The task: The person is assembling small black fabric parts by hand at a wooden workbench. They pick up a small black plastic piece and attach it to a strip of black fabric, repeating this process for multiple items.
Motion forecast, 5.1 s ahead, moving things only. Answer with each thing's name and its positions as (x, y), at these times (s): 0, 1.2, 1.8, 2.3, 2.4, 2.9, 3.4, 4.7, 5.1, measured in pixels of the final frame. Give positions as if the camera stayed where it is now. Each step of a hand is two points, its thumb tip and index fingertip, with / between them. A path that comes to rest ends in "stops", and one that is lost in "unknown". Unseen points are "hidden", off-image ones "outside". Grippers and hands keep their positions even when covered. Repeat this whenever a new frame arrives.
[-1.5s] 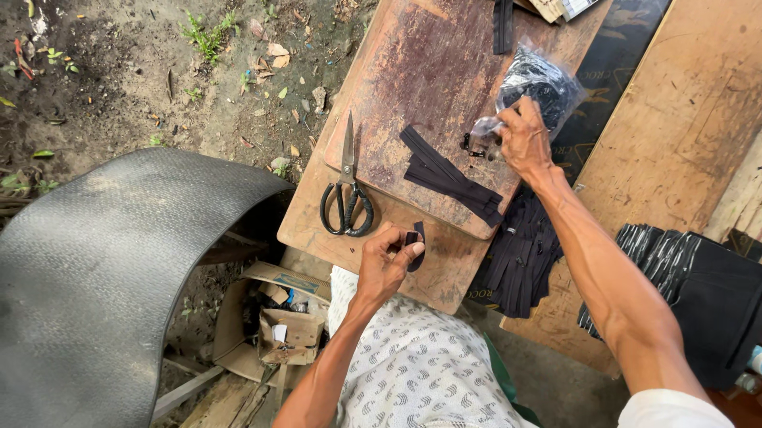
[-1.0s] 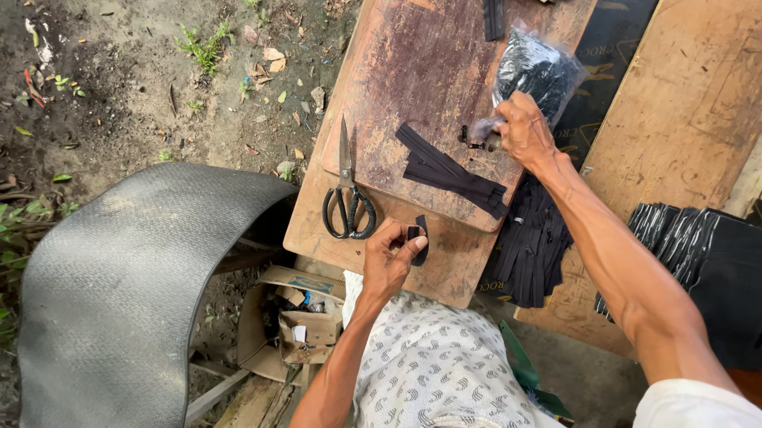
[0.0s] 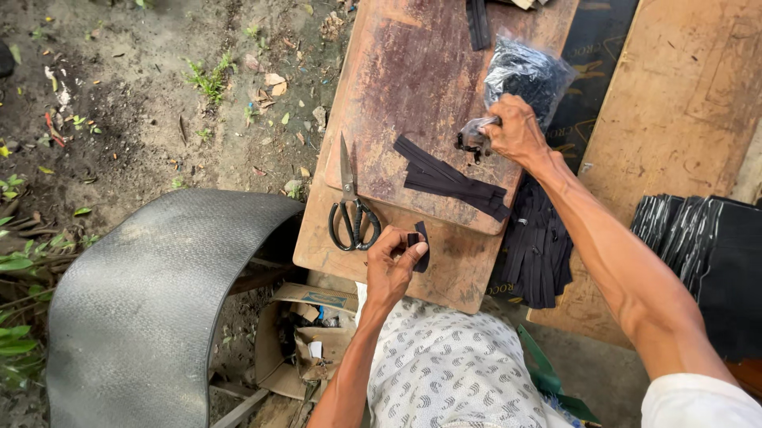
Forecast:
clear plastic bag of black zipper sliders: (525, 78) (521, 93) stops
black zipper strip: (420, 245) (428, 244) (420, 248) (427, 259) (433, 268) (485, 300) (487, 308) (499, 287) (502, 300)
small black zipper slider: hidden hidden hidden (458, 172) (471, 187) (503, 274) (516, 283) (511, 277) (513, 297)
left hand: (425, 244)/(421, 244) (433, 243)/(429, 241) (426, 245)/(424, 243) (427, 249)/(425, 250) (434, 250)/(436, 248) (493, 280)/(494, 274) (503, 284)/(501, 286) (497, 270)/(492, 273) (495, 290)/(493, 290)
right hand: (489, 127)/(491, 120) (487, 155)/(474, 134) (468, 157)/(455, 150) (472, 170)/(469, 166) (476, 191)/(473, 183) (519, 280)/(517, 264) (528, 287)/(525, 274) (516, 286)/(523, 254) (523, 312)/(529, 262)

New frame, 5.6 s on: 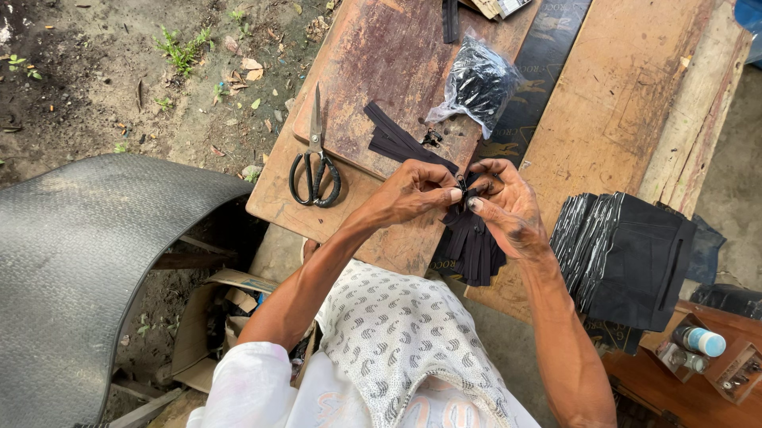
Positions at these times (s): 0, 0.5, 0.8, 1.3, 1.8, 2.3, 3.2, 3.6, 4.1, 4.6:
left hand: (458, 193)/(444, 205) (459, 188)/(455, 195) (462, 186)/(459, 195) (462, 188)/(466, 189) (461, 189)/(465, 190) (463, 189)/(462, 193) (467, 186)/(464, 192) (463, 179)/(465, 181) (462, 170)/(455, 186) (456, 163)/(449, 179)
right hand: (474, 205)/(480, 167) (476, 197)/(480, 178) (476, 196)/(479, 178) (475, 196)/(476, 178) (476, 195)/(478, 180) (479, 197)/(481, 184) (479, 193)/(483, 188) (492, 192)/(504, 185) (476, 192)/(473, 180) (471, 185)/(473, 192)

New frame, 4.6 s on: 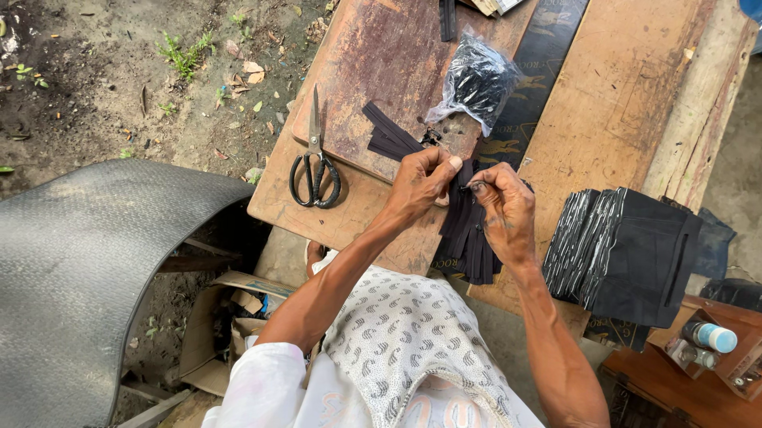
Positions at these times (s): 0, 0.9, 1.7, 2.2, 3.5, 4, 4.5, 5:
black zipper strip: hidden (457, 149) (451, 171) (453, 178) (429, 199) (401, 187) (407, 189) (443, 200)
small black zipper slider: hidden hidden hidden hidden hidden (432, 135) (447, 130) (460, 170)
left hand: (457, 160)/(451, 176) (438, 162)/(439, 158) (440, 179)/(448, 162) (451, 190)/(449, 169) (430, 198)/(431, 191) (404, 182)/(404, 178) (408, 170)/(411, 170) (446, 178)/(450, 185)
right hand: (473, 181)/(475, 188) (483, 189)/(485, 181) (482, 170)/(479, 160) (463, 176)/(467, 167) (442, 176)/(439, 174) (434, 138)/(439, 136) (452, 132)/(452, 122) (474, 171)/(472, 160)

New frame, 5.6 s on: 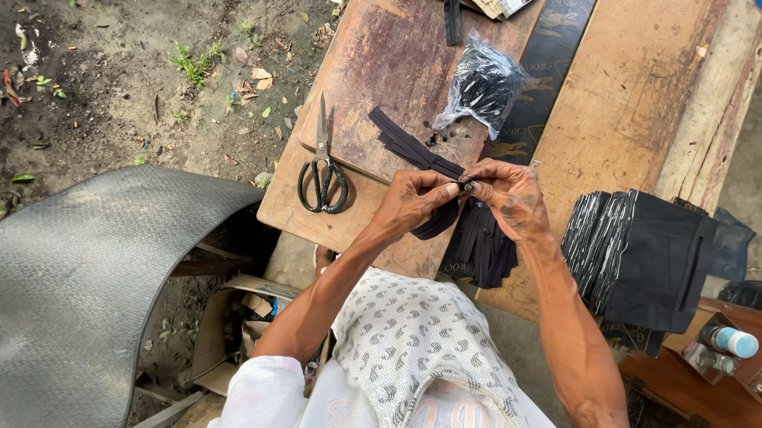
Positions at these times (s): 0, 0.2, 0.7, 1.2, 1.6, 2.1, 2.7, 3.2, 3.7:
black zipper strip: (446, 213) (447, 213) (451, 196) (455, 199) (455, 204) (454, 205) (455, 211) stops
left hand: (456, 187)/(457, 192) (456, 188)/(456, 193) (449, 172)/(449, 183) (452, 183)/(449, 191) (454, 189)/(452, 198) stops
right hand: (472, 189)/(471, 178) (472, 188)/(471, 177) (467, 182)/(472, 157) (469, 195)/(481, 159) (468, 197)/(479, 160) (468, 201)/(472, 163) (474, 194)/(477, 175) stops

